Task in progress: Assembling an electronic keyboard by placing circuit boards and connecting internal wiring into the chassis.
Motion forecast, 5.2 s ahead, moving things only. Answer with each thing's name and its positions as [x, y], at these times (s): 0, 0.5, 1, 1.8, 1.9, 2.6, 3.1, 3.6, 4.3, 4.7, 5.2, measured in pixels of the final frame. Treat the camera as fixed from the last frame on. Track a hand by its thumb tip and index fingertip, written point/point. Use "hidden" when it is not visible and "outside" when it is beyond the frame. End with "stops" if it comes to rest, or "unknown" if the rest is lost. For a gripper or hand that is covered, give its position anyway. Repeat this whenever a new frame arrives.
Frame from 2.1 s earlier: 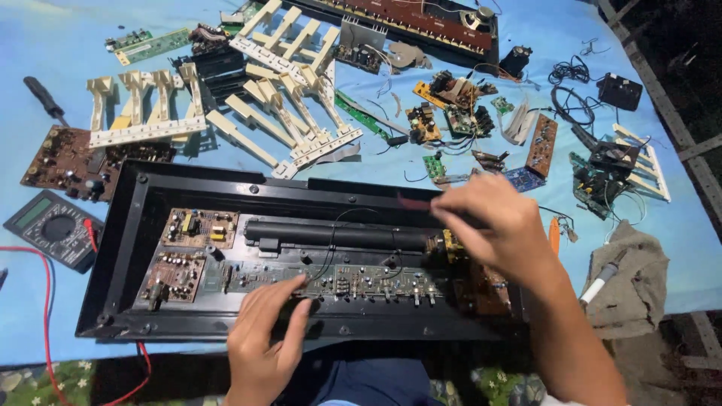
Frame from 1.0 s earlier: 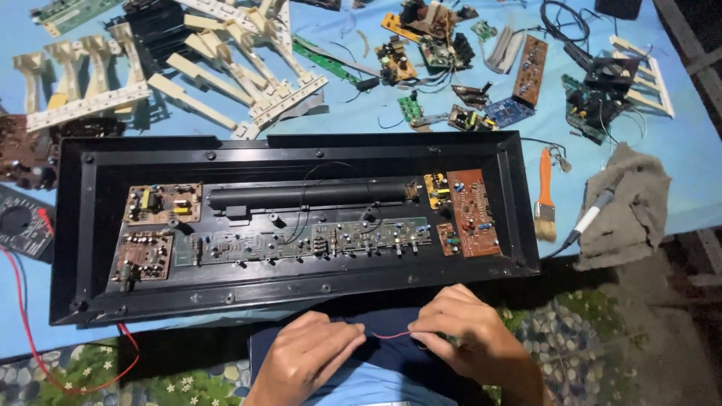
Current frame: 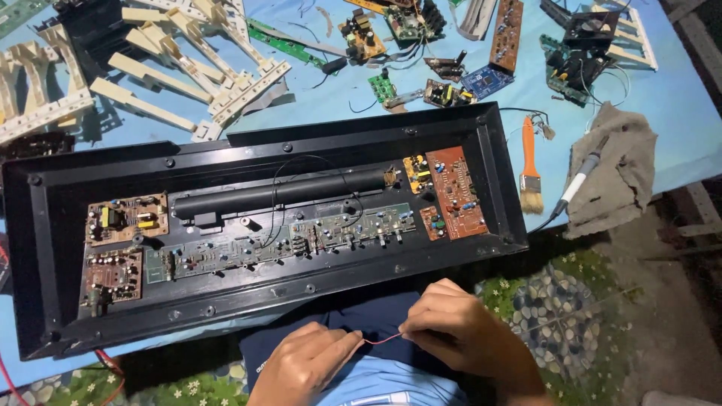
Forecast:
thin red wire: [381, 341] [375, 332] [316, 299] [357, 344] [358, 343] [374, 334] [378, 335] [390, 336] [431, 292] [419, 285] [417, 283]
left hand: [359, 349]/[358, 335] [343, 339]/[348, 330] [268, 330]/[271, 319] [331, 352]/[333, 351] [328, 354]/[330, 352] [331, 359]/[337, 347] [339, 358]/[348, 343] [370, 342]/[377, 329] [413, 351]/[418, 323] [405, 300]/[410, 290] [397, 302]/[407, 295]
right hand: [408, 342]/[405, 337] [405, 344]/[403, 339] [428, 325]/[432, 320] [395, 344]/[388, 337] [399, 341]/[392, 333] [436, 318]/[435, 313] [456, 309]/[455, 300] [407, 351]/[403, 331] [437, 299]/[437, 292] [426, 295]/[425, 288] [402, 319]/[402, 309]

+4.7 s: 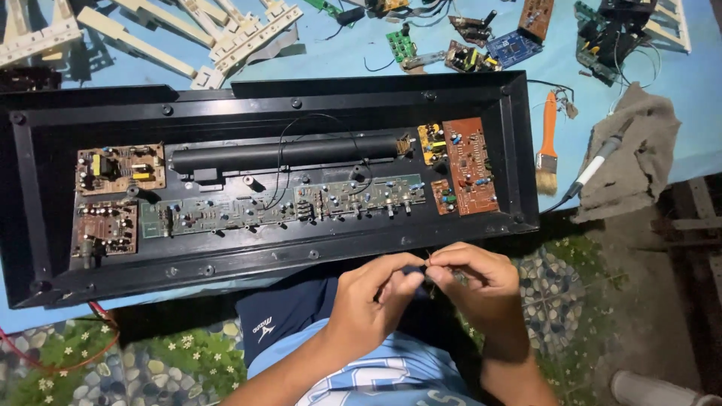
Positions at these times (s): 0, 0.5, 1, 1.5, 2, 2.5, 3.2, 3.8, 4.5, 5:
thin red wire: [428, 264] [426, 263] [425, 261] [451, 228] [459, 225] [459, 219] [466, 209] [472, 222] [416, 254] hidden
left hand: [414, 280]/[419, 269] [406, 282]/[416, 275] [380, 279]/[384, 264] [424, 266]/[434, 265] [428, 244]/[434, 247] [431, 242]/[435, 243] [441, 242]/[448, 232] [437, 241]/[443, 237] [423, 279]/[413, 262] [413, 294]/[413, 295]
right hand: [433, 274]/[433, 267] [407, 298]/[408, 288] [467, 254]/[464, 242] [469, 195]/[471, 185] [468, 193]/[467, 180] [463, 186]/[458, 173] [456, 181]/[457, 169] [463, 185]/[466, 173] [422, 267]/[428, 256] [412, 300]/[408, 277]

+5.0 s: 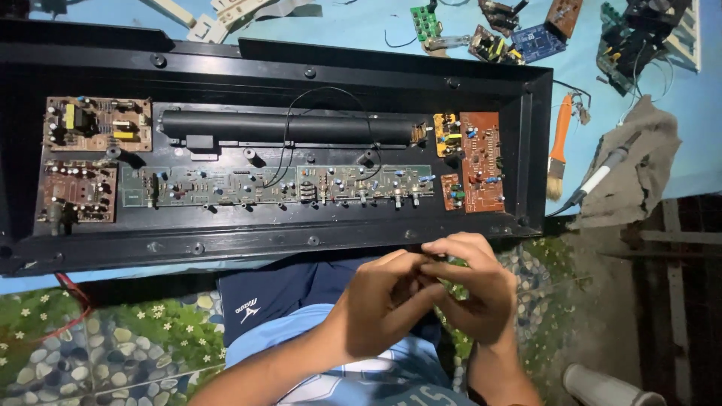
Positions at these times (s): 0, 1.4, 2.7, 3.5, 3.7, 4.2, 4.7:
thin red wire: hidden [429, 264] [432, 281] [426, 299] [425, 292] [422, 294] [420, 297]
left hand: [433, 290]/[432, 291] [413, 290]/[428, 279] [395, 309]/[406, 303] [389, 323]/[407, 303] [388, 320]/[402, 308] [386, 320]/[398, 305] [382, 319]/[393, 305]
right hand: [424, 294]/[424, 270] [442, 272]/[438, 266] [457, 272]/[460, 262] [445, 281]/[451, 273] [445, 274]/[454, 271] [444, 289]/[453, 286] [446, 302]/[450, 292]

